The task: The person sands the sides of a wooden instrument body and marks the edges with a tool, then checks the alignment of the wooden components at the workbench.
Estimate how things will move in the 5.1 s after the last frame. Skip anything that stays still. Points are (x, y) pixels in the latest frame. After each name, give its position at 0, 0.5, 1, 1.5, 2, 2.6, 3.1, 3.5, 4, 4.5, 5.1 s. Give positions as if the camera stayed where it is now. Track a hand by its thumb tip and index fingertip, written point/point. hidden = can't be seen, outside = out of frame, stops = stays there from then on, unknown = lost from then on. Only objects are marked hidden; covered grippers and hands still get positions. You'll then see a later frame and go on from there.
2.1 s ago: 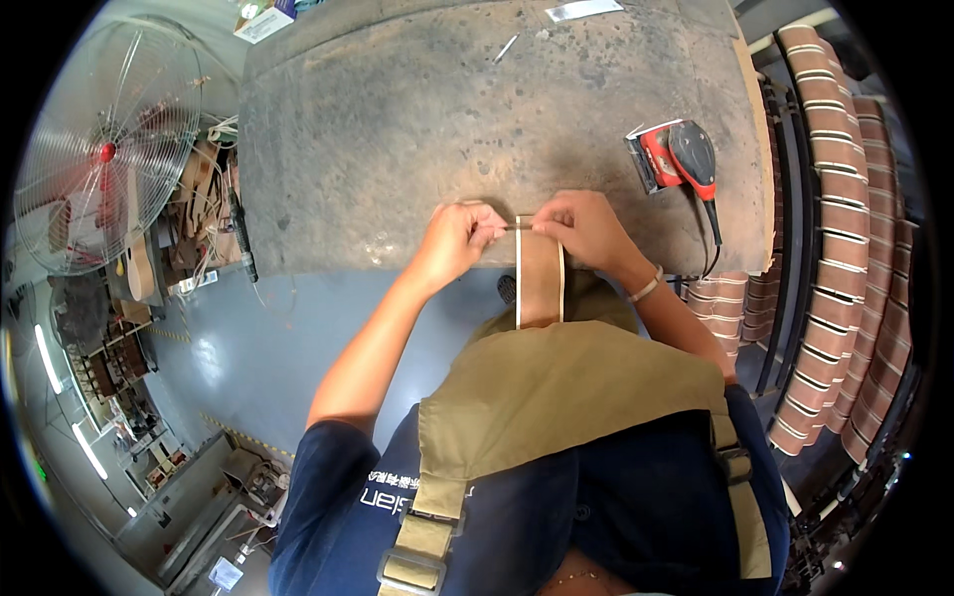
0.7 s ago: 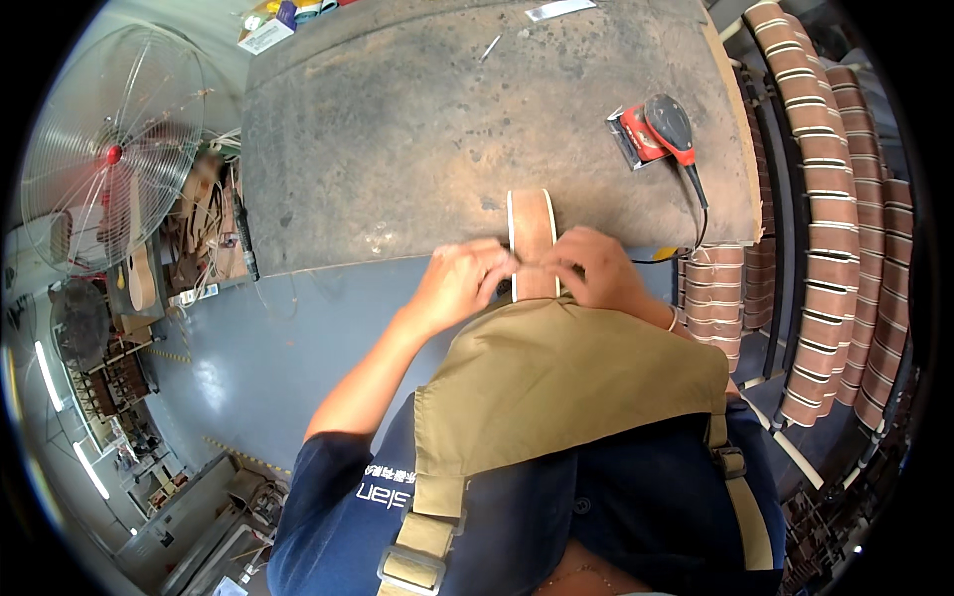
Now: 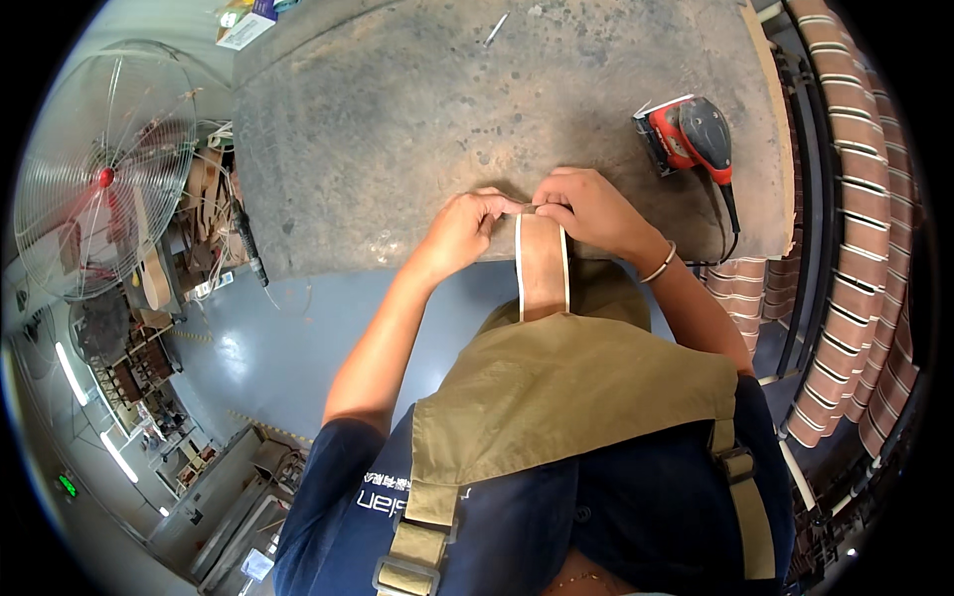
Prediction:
thin metal scraper blade: (529, 207) (529, 208) (527, 222) (527, 216) (526, 227) (526, 219) (525, 231) (527, 232) (527, 224) (527, 216) (526, 226)
left hand: (484, 223)/(521, 210) (474, 249)/(514, 239) (483, 242)/(518, 225) (482, 237)/(520, 222) (483, 237)/(517, 228) (487, 234)/(520, 224) (481, 241)/(518, 233) (486, 241)/(519, 233) (485, 236)/(519, 227) stops
right hand: (547, 208)/(543, 203) (548, 209)/(544, 205) (544, 222)/(542, 224) (542, 216)/(538, 218) (544, 224)/(543, 226) (541, 219)/(540, 222) (543, 232)/(541, 232) (544, 230)/(540, 231) (540, 234)/(539, 235) (541, 214)/(540, 215) (543, 220)/(542, 221)

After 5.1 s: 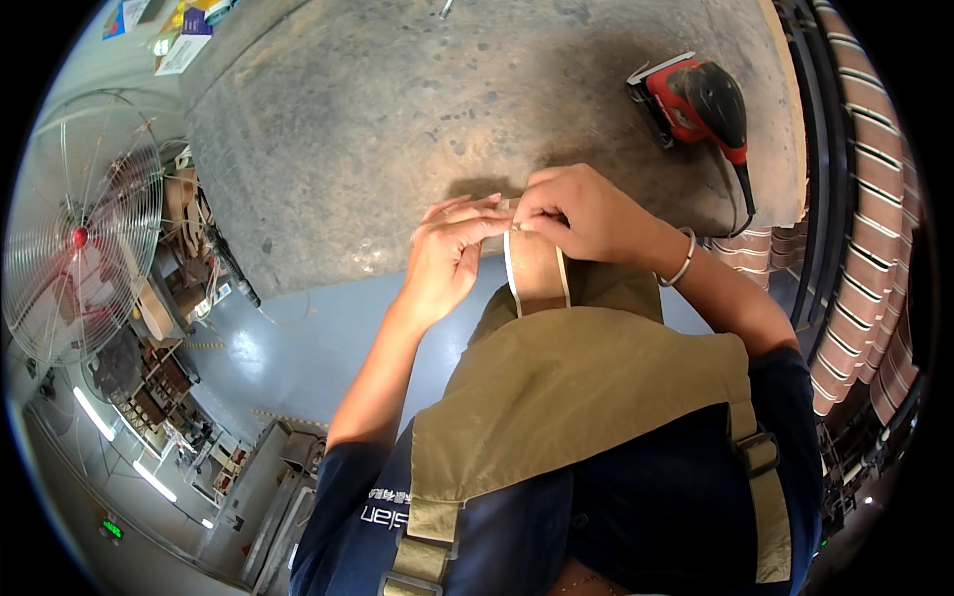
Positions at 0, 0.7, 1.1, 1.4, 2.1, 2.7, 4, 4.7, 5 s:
thin metal scraper blade: (514, 225) (512, 231) (512, 233) (510, 223) (511, 225) (515, 273) (515, 216) (541, 227) (540, 183)
left hand: (471, 233)/(507, 219) (467, 247)/(506, 235) (464, 253)/(505, 237) (463, 246)/(505, 230) (464, 247)/(506, 232) (481, 272)/(503, 266) (489, 224)/(493, 223) (511, 223)/(521, 224) (518, 194)/(523, 192)
right hand: (534, 218)/(532, 219) (532, 236)/(530, 234) (530, 240)/(530, 240) (529, 229)/(534, 232) (530, 234)/(537, 239) (536, 277)/(533, 274) (546, 218)/(546, 214) (570, 228)/(555, 219) (562, 187)/(548, 183)

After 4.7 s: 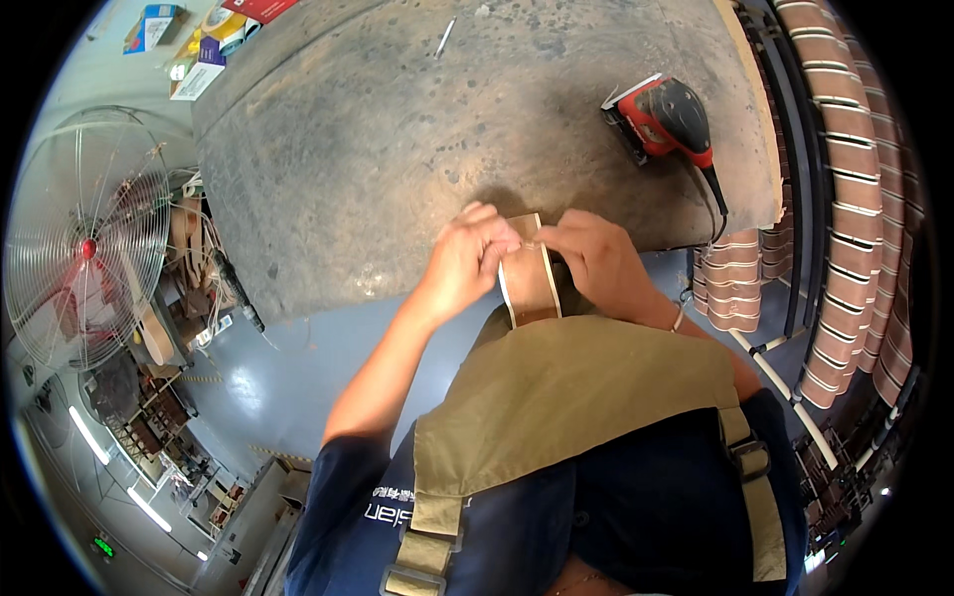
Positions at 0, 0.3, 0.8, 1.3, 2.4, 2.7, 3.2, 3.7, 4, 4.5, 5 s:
wooden ukulele body with white binding: (526, 274) (527, 267) (527, 274) (526, 271) (530, 275) (530, 276) (530, 272) (530, 272) (531, 288) (545, 268) (541, 278)
thin metal scraper blade: (529, 243) (527, 204) (525, 214) (519, 210) (541, 276) (518, 226) (538, 289) (612, 229) (625, 211) (576, 221) (556, 222)
left hand: (502, 242)/(511, 242) (507, 216)/(512, 214) (502, 220)/(507, 219) (496, 223)/(498, 223) (518, 286)/(520, 288) (499, 237)/(494, 241) (521, 298)/(517, 299) (567, 318)/(497, 264) (510, 312)/(468, 260) (518, 288)/(489, 238) (548, 305)/(503, 257)
right hand: (555, 242)/(541, 235) (547, 207)/(535, 204) (549, 211)/(533, 206) (553, 215)/(530, 205) (575, 272)/(547, 271) (550, 226)/(529, 220) (569, 303)/(554, 290) (623, 256)/(619, 231) (622, 237)/(620, 227) (562, 225)/(560, 219) (562, 242)/(559, 237)

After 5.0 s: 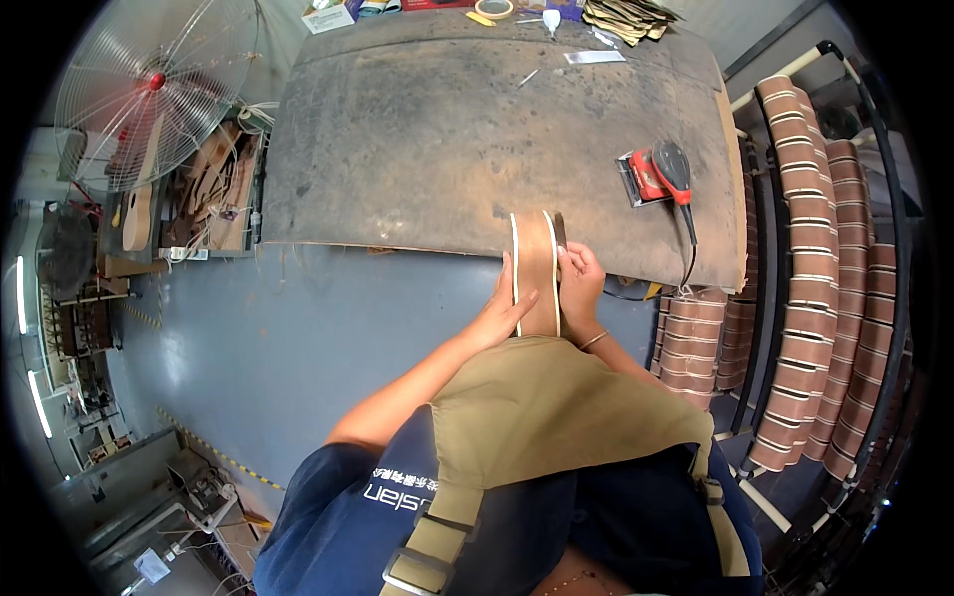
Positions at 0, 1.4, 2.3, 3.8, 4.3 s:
wooden ukulele body with white binding: (535, 276) (531, 254) stops
thin metal scraper blade: (560, 232) (516, 211) (522, 237) (537, 219) (541, 204)
left hand: (537, 295)/(507, 251) (493, 214)/(500, 208) (487, 250)/(500, 244) (516, 218)/(515, 220) (516, 211)/(519, 209)
right hand: (561, 249)/(558, 247) (536, 211)/(536, 209) (544, 249)/(542, 245) (566, 233)/(544, 212) (557, 219)/(543, 210)

